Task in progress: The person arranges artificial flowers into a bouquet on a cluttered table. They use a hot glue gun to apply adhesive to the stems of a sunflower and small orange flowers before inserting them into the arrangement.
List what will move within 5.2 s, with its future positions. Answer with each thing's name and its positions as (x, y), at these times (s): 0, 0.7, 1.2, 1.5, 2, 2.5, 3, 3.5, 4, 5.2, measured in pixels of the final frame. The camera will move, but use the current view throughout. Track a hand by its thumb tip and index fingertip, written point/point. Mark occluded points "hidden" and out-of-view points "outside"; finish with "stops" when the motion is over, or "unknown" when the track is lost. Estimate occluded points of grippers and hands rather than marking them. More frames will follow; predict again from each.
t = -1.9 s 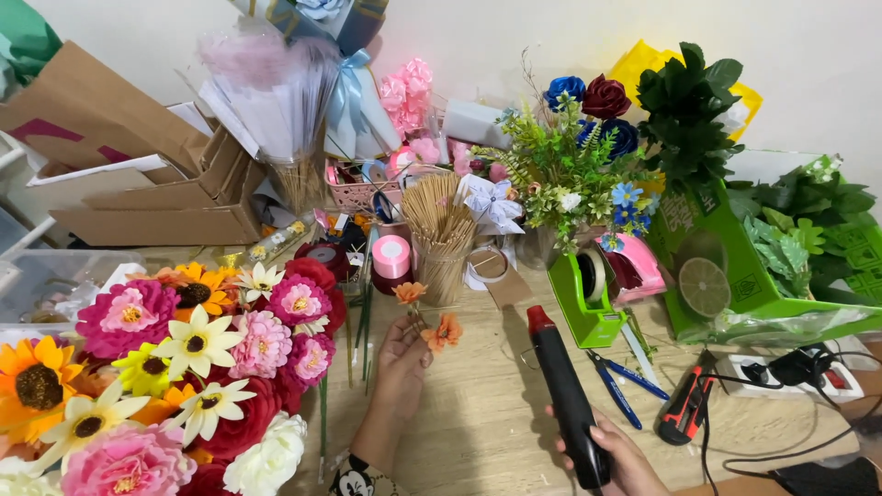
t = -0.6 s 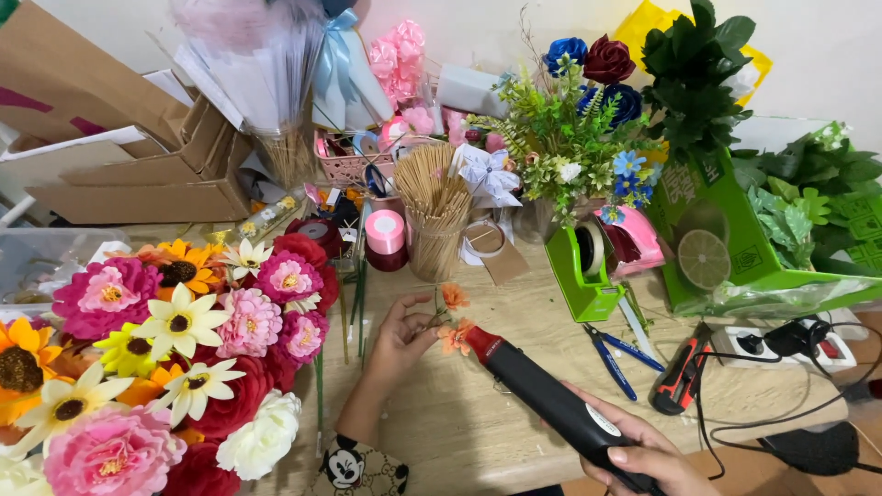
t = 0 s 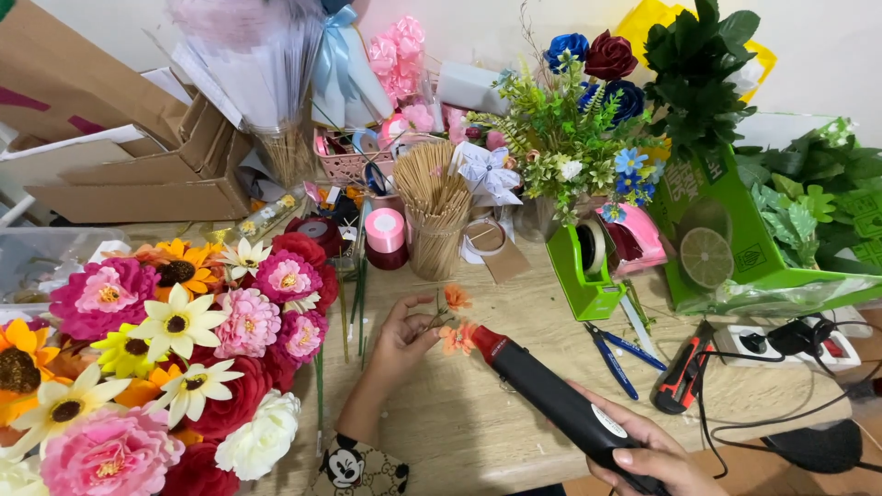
black heat gun with red nozzle: (562, 405) (559, 405) (561, 410) (557, 421) (549, 418) (555, 405) (575, 406) (569, 417) (551, 422) (561, 407)
left hand: (439, 332)/(432, 301) (447, 341)/(441, 307) (446, 336)/(439, 305) (446, 336)/(439, 305) (451, 344)/(444, 308) (451, 340)/(445, 308) (444, 338)/(438, 306) (446, 337)/(439, 305) (448, 339)/(441, 305) (449, 340)/(446, 315)
right hand: (614, 455)/(568, 387) (609, 457)/(564, 386) (613, 461)/(567, 391) (610, 475)/(563, 403) (606, 473)/(558, 398) (607, 453)/(563, 384) (628, 458)/(583, 386) (629, 473)/(575, 395) (603, 482)/(559, 402) (608, 454)/(566, 379)

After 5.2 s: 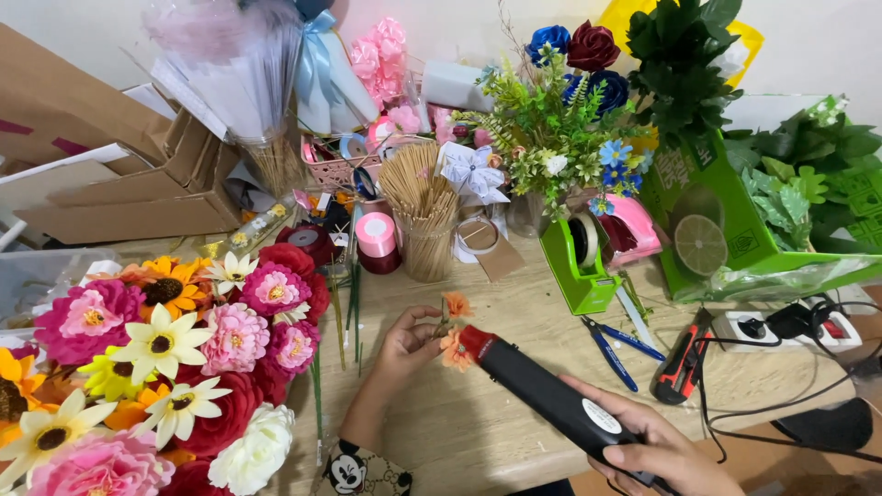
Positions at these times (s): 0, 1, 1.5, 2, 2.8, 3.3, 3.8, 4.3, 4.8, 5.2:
black heat gun with red nozzle: (554, 405) (579, 382) (578, 393) (561, 398) (560, 401) (564, 402) (564, 403) (563, 393) (569, 405) (585, 408)
small orange flower sprig: (453, 329) (455, 331) (443, 336) (446, 350) (442, 346) (441, 343) (443, 341) (448, 351) stops
left hand: (443, 341)/(440, 316) (436, 337)/(443, 327) (436, 337)/(440, 317) (450, 350)/(452, 327) (444, 345)/(448, 326) (439, 339)/(439, 327) (443, 343)/(440, 325) (449, 350)/(449, 333) stops
right hand: (602, 451)/(559, 376) (628, 449)/(595, 369) (633, 449)/(593, 374) (606, 450)/(573, 380) (605, 449)/(576, 383) (607, 456)/(581, 385) (606, 460)/(580, 387) (607, 447)/(579, 378) (613, 463)/(585, 391) (630, 472)/(601, 396)

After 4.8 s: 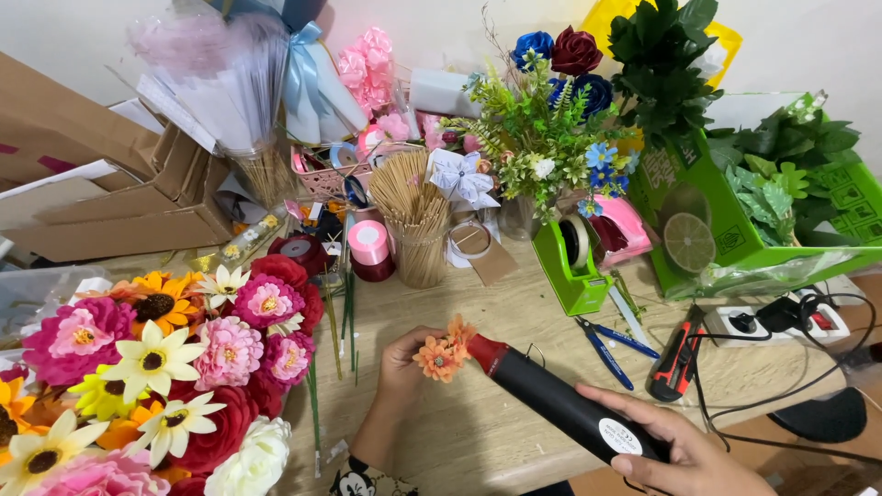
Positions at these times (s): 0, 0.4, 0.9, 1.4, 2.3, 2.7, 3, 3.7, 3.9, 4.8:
black heat gun with red nozzle: (565, 405) (581, 408) (585, 400) (574, 396) (571, 390) (565, 389) (558, 390) (573, 392) (571, 408) (564, 396)
right hand: (611, 461)/(580, 391) (628, 469)/(596, 395) (630, 451)/(601, 379) (617, 449)/(590, 380) (615, 442)/(589, 378) (610, 439)/(583, 376) (599, 440)/(573, 374) (615, 444)/(589, 378) (620, 465)/(588, 394) (607, 448)/(578, 379)

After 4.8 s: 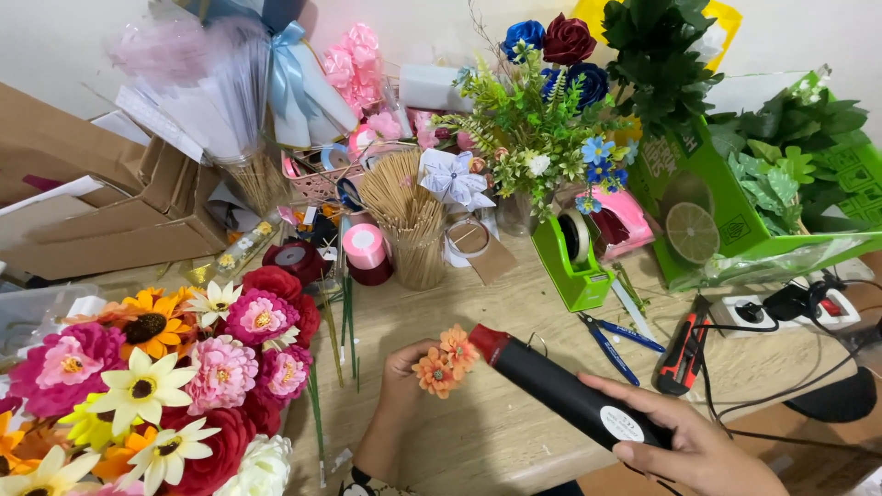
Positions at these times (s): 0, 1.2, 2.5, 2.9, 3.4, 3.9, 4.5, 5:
black heat gun with red nozzle: (568, 397) (575, 420) (575, 327) (574, 310) stops
small orange flower sprig: (445, 362) (449, 360) (405, 400) (440, 388) (485, 413) (477, 437) (439, 431) (447, 413)
left hand: (447, 362)/(447, 347) (446, 362)/(444, 347) (412, 349)/(419, 338) (434, 349)/(438, 342) (489, 404)/(490, 395) (471, 420)/(481, 421) (443, 405)/(457, 382) (454, 407)/(463, 393)
right hand: (613, 449)/(582, 379) (630, 479)/(593, 404) (586, 371)/(599, 322) (601, 342)/(608, 308) (499, 409)/(472, 358) (546, 394)/(526, 357) (690, 362)/(710, 333) (751, 310)/(764, 295)

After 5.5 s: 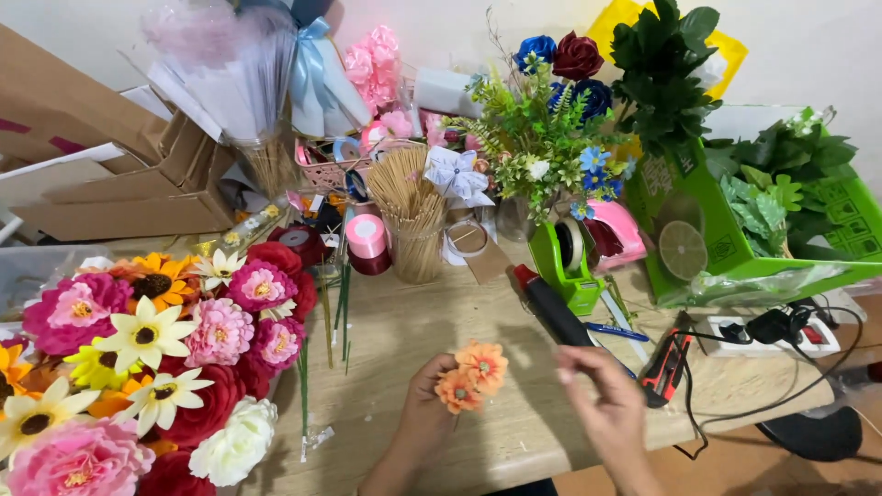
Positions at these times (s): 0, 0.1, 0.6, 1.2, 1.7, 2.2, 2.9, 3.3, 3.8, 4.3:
small orange flower sprig: (471, 378) (490, 387) (483, 363) (479, 338) (477, 351) (478, 362) (450, 373) (434, 380) (403, 346) (408, 359)
left hand: (478, 393)/(474, 376) (481, 387)/(479, 376) (457, 366)/(462, 367) (476, 380)/(462, 359) (466, 367)/(464, 363) (469, 372)/(467, 370) (450, 399)/(445, 389) (436, 400)/(432, 389) (423, 370)/(425, 360) (419, 380)/(419, 372)
right hand: (561, 377)/(560, 351) (511, 390)/(507, 352) (489, 371)/(480, 348) (496, 367)/(497, 350) (490, 374)/(489, 364) (490, 386)/(494, 380) (495, 389)/(491, 367) (487, 407)/(480, 387) (479, 400)/(475, 368) (486, 421)/(476, 401)

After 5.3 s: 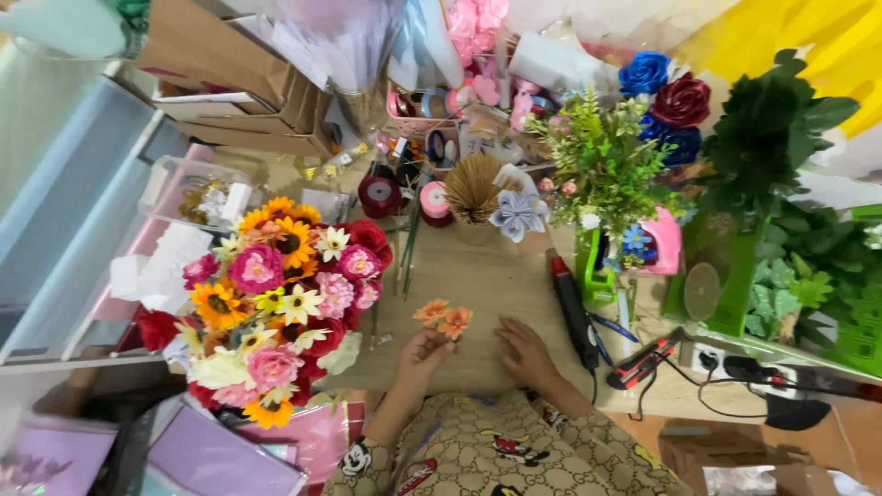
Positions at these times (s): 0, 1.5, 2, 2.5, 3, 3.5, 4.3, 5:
small orange flower sprig: (442, 320) (461, 280) (456, 285) (476, 289) (469, 287) (518, 266) (497, 284) (497, 285)
left hand: (455, 345)/(448, 341) (471, 312)/(469, 311) (470, 308)/(471, 302) (470, 307)/(462, 305) (481, 312)/(474, 311) (487, 323)/(475, 306) (377, 410)/(377, 402) (250, 419)/(233, 405)
right hand: (500, 353)/(495, 329) (473, 323)/(473, 319) (481, 312)/(479, 294) (484, 309)/(482, 299) (484, 320)/(487, 306) (509, 308)/(511, 305) (497, 300)/(496, 293) (501, 307)/(496, 302)

